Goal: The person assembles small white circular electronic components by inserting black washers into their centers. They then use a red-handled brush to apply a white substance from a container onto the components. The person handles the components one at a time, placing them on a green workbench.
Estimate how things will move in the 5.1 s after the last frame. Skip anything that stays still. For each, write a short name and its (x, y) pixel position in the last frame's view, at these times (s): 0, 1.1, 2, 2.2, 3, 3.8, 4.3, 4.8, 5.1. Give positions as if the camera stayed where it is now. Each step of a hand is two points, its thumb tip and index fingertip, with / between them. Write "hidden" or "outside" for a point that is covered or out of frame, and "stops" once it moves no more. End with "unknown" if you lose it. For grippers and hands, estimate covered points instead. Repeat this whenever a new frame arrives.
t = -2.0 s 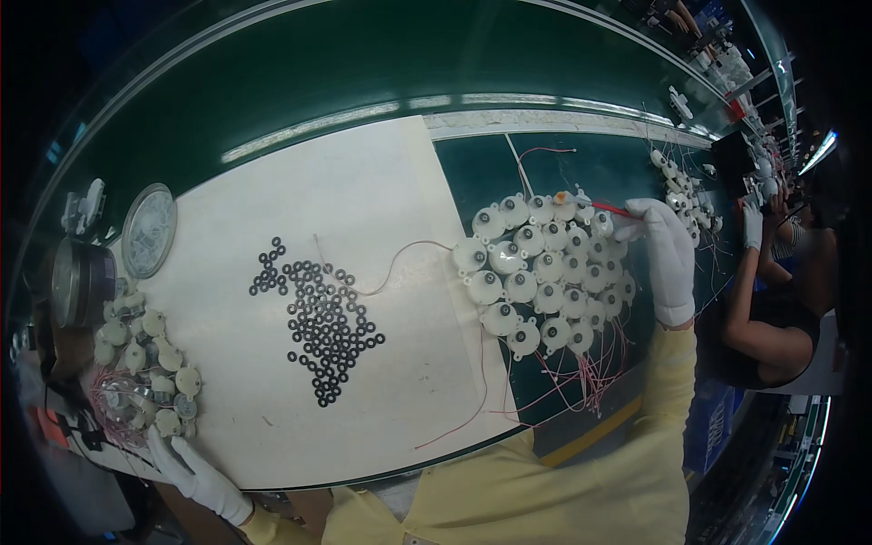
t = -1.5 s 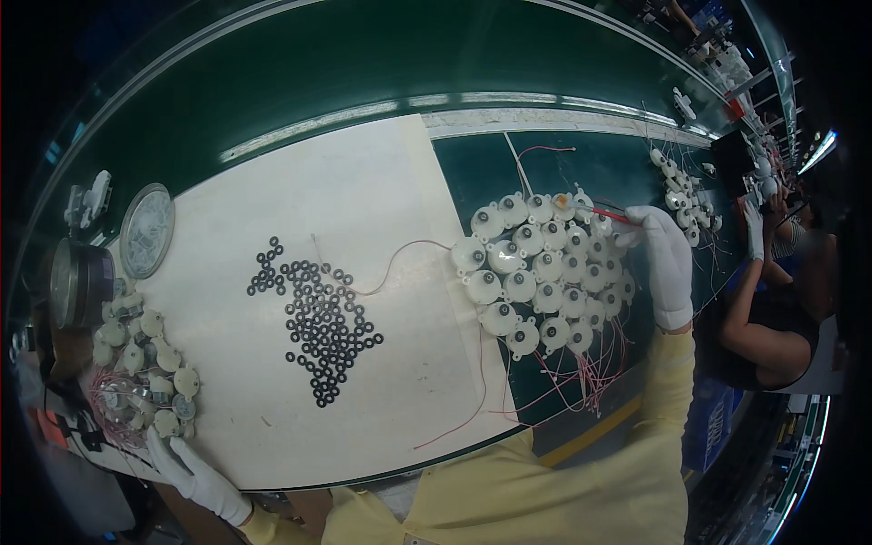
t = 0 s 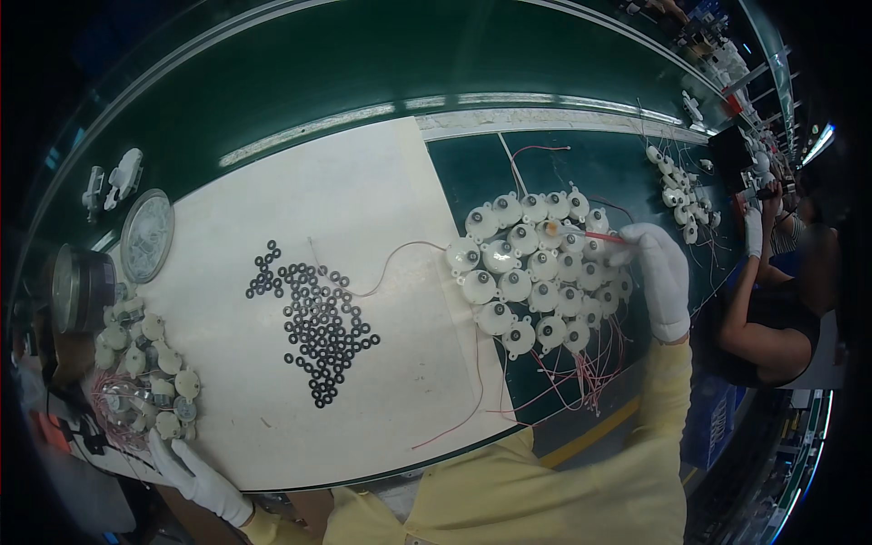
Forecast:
red-handled brush: (589, 234) (608, 217) (633, 224) (632, 226) (634, 229) (603, 249) (608, 251) (614, 255) (621, 254)
right hand: (644, 237)/(622, 232) (657, 224)/(637, 215) (679, 237)/(659, 225) (680, 238)/(660, 227) (678, 243)/(658, 231) (655, 258)/(633, 249) (658, 261)/(637, 252) (664, 267)/(645, 257) (670, 269)/(650, 258)

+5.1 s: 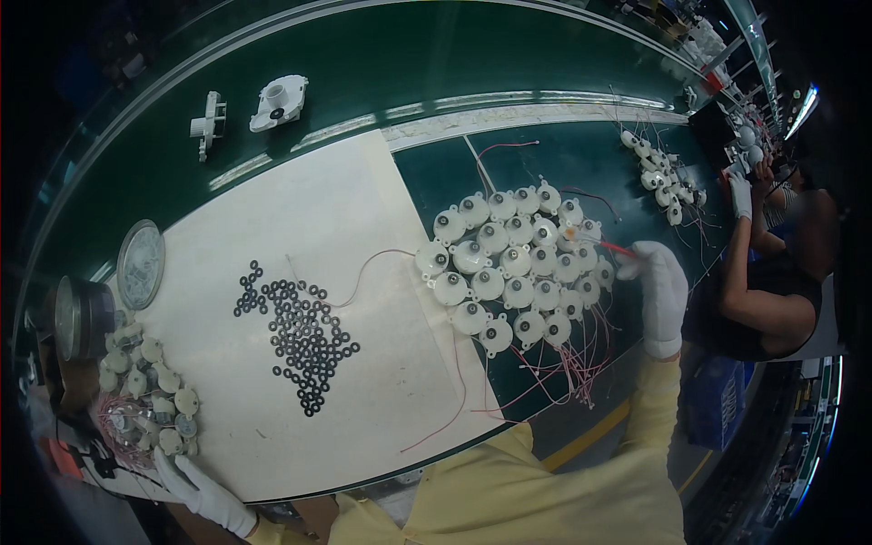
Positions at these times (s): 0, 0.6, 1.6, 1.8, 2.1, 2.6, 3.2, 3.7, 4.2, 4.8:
red-handled brush: (602, 244) (612, 246) (628, 239) (626, 239) (617, 238) (628, 237) (623, 235) (624, 227) (621, 232) (620, 235)
right hand: (654, 253)/(633, 244) (661, 258)/(641, 248) (655, 276)/(650, 251) (657, 275)/(650, 251) (650, 269)/(641, 249) (661, 266)/(653, 248) (659, 266)/(648, 245) (660, 250)/(651, 231) (660, 257)/(651, 239) (657, 261)/(648, 243)

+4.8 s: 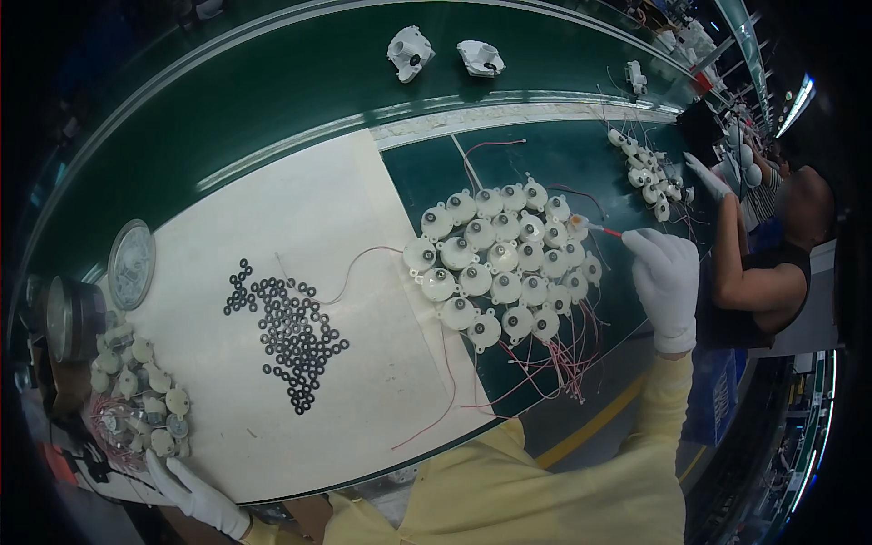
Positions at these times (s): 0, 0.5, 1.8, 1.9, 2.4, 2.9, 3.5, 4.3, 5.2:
red-handled brush: (605, 230) (603, 258) (604, 257) (610, 256) (610, 255) (540, 247) (542, 248) (551, 245) (541, 254)
right hand: (644, 255)/(634, 238) (640, 285)/(627, 262) (644, 282)/(632, 261) (647, 283)/(635, 261) (647, 286)/(638, 263) (588, 263)/(575, 241) (585, 259)/(573, 243) (599, 261)/(585, 242) (592, 276)/(573, 254)

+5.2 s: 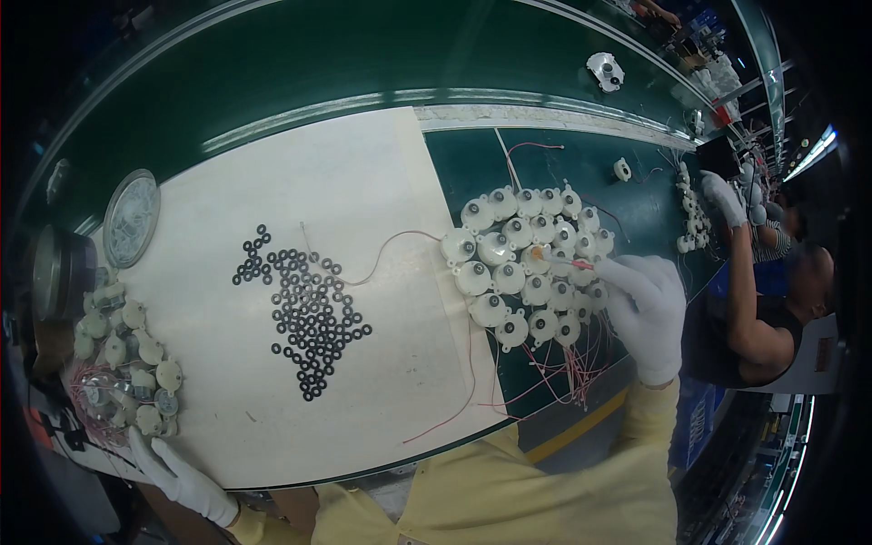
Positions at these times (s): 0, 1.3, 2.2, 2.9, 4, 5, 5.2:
red-handled brush: (572, 262) (588, 262) (598, 267) (618, 276) (619, 279) (618, 277) (610, 279)
right hand: (616, 290)/(605, 266) (631, 290)/(622, 267) (634, 288)/(628, 266) (651, 301)/(645, 276) (652, 301)/(643, 281) (649, 303)/(641, 280) (644, 303)/(634, 281)

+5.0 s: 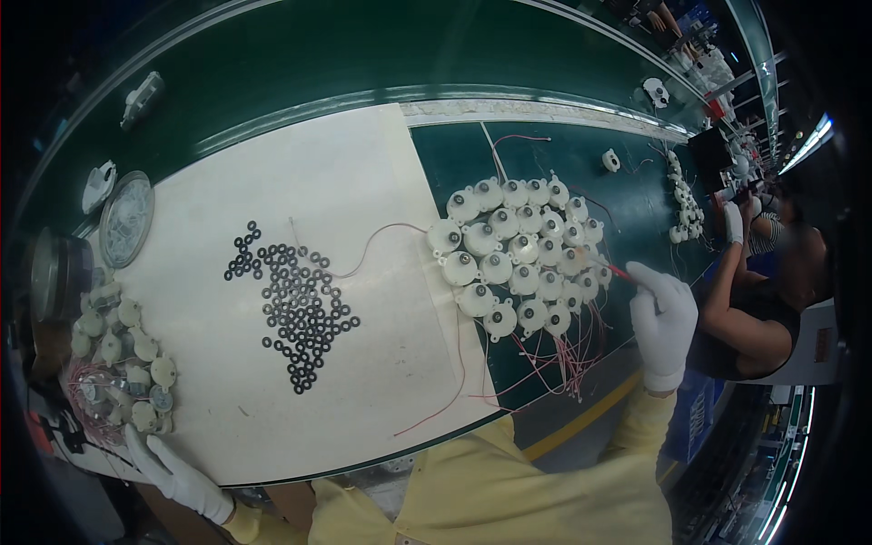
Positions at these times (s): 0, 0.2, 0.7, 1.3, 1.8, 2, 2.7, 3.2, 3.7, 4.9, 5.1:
red-handled brush: (610, 267) (602, 270) (605, 272) (614, 268) (514, 264) (511, 260) (512, 264) (516, 264) (541, 264) stops
right hand: (642, 293)/(634, 270) (637, 293)/(627, 271) (641, 292)/(630, 270) (646, 298)/(636, 269) (570, 281)/(544, 254) (563, 277)/(539, 250) (566, 284)/(541, 256) (572, 286)/(548, 256) (588, 287)/(571, 260) stops

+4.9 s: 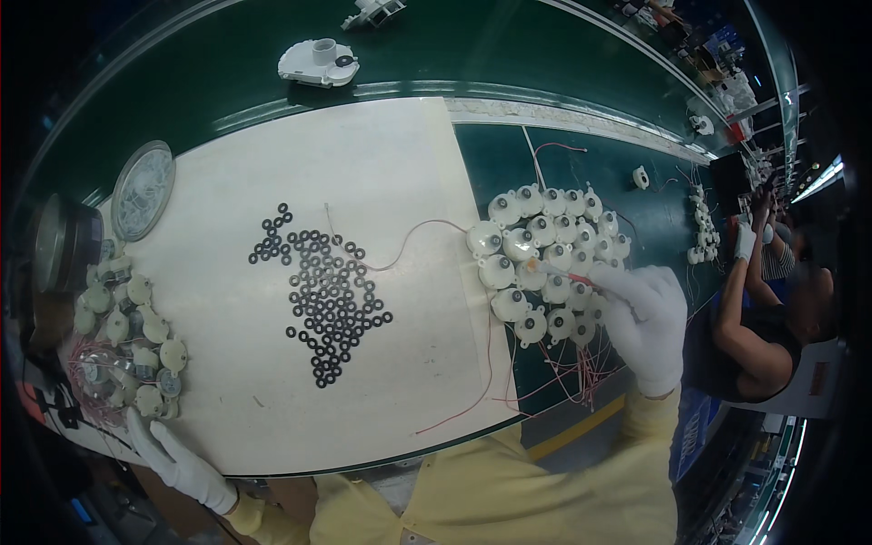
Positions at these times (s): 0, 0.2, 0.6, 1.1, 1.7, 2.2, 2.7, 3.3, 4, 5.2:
red-handled brush: (568, 275) (571, 278) (570, 277) (570, 278) (591, 292) (590, 293) (589, 294) (610, 298) (612, 307) (627, 310)
right hand: (620, 300)/(600, 273) (619, 302)/(603, 276) (618, 301)/(604, 276) (617, 306)/(603, 279) (634, 321)/(620, 294) (632, 322)/(620, 295) (632, 322)/(618, 295) (645, 329)/(636, 303) (643, 336)/(635, 311) (652, 333)/(640, 314)

